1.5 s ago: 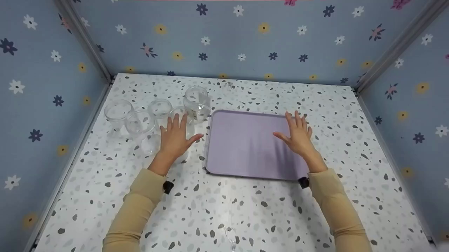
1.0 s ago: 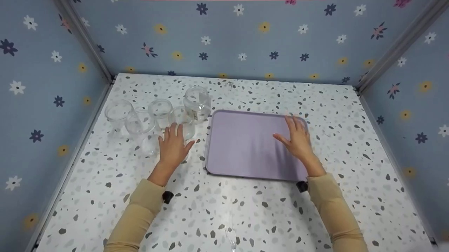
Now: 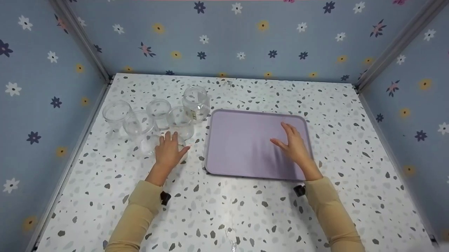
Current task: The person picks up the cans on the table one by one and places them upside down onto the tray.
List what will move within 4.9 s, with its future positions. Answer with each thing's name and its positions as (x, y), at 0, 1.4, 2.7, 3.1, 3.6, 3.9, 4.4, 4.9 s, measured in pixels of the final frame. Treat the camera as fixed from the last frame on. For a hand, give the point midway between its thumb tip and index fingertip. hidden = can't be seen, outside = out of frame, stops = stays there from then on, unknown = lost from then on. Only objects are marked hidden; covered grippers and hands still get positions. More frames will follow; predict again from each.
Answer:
small clear plastic jar: (175, 147) (196, 142) (227, 140) (234, 141) (238, 144) (239, 144) (240, 144) (244, 143)
left hand: (178, 137) (193, 132) (215, 127) (221, 129) stops
right hand: (272, 128) (264, 130) (250, 132) (244, 134) stops

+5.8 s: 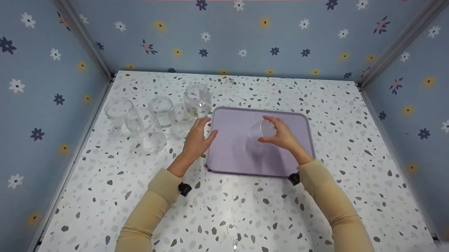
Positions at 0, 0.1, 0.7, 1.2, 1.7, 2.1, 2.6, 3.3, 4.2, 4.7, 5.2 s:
small clear plastic jar: (261, 134) (263, 133) (277, 126) (285, 123) (291, 122) (294, 121) stops
tall clear plastic jar: (147, 130) (147, 130) (147, 130) (147, 130) (147, 130) (147, 130) (147, 130) (146, 130) (146, 130) (148, 129) (156, 124)
left hand: (209, 121) (207, 121) (187, 114) (168, 109) (153, 110) (149, 110) (148, 115) (143, 114) (143, 113) (143, 110) (149, 108)
right hand: (256, 125) (258, 124) (269, 118) (278, 114) (283, 112) (287, 111) (287, 112) (287, 112) (286, 112) (288, 110) (286, 106)

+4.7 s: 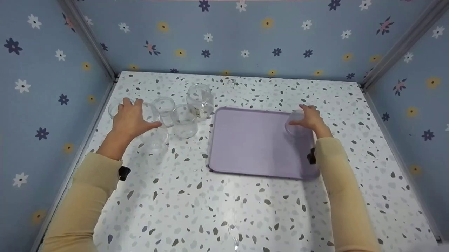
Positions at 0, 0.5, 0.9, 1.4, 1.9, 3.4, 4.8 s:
tall clear plastic jar: (151, 129) (159, 124) (166, 125) (177, 119) (189, 116) (224, 125) (237, 132)
left hand: (145, 110) (152, 108) (158, 111) (165, 108) (174, 105) (196, 116) (210, 122)
right hand: (290, 111) (288, 107) (282, 106) (279, 106) (275, 106) (255, 115) (251, 120)

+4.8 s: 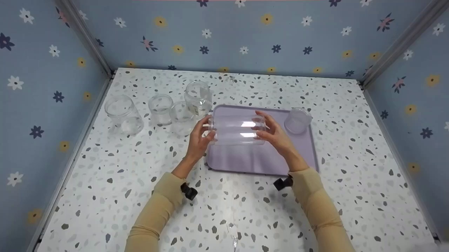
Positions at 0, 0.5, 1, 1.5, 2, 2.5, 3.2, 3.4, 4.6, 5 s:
tall clear plastic jar: (236, 130) (238, 126) (243, 120) (251, 116) (256, 115) (261, 112) stops
left hand: (208, 120) (206, 119) (196, 115) (188, 107) (187, 103) (187, 102) (187, 104) (186, 105) stops
right hand: (251, 118) (253, 115) (259, 108) (258, 102) (257, 97) (256, 96) (256, 94) (255, 93) (253, 91) (252, 89)

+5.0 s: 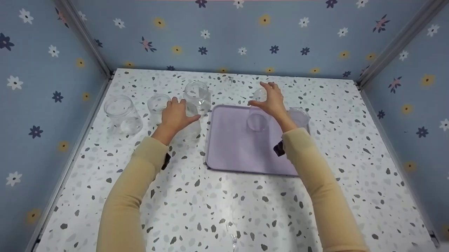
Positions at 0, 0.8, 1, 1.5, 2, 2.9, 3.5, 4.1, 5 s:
medium clear plastic jar: (187, 121) (198, 116) (202, 116) (213, 115) (222, 115) (224, 118) (225, 115) (227, 112) (227, 112)
left hand: (187, 107) (192, 102) (193, 102) (197, 102) (202, 104) (204, 108) (198, 101) (195, 90) (194, 86)
right hand: (250, 89) (249, 88) (246, 90) (241, 95) (235, 101) (234, 108) (232, 103) (225, 100) (220, 100)

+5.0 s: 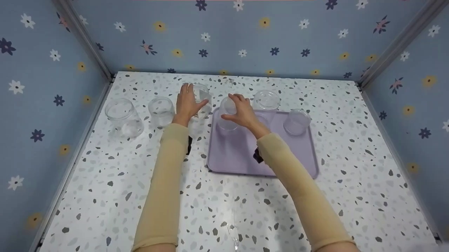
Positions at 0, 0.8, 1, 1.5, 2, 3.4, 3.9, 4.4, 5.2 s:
square clear jar with label: (198, 100) (198, 100) (198, 100) (197, 101) (197, 103) (209, 121) (221, 123) (228, 125) (230, 135)
left hand: (195, 89) (196, 88) (196, 88) (195, 88) (194, 91) (200, 112) (205, 110) (207, 116) (209, 128)
right hand: (221, 102) (220, 104) (219, 104) (218, 105) (218, 105) (225, 108) (232, 113) (238, 121) (238, 131)

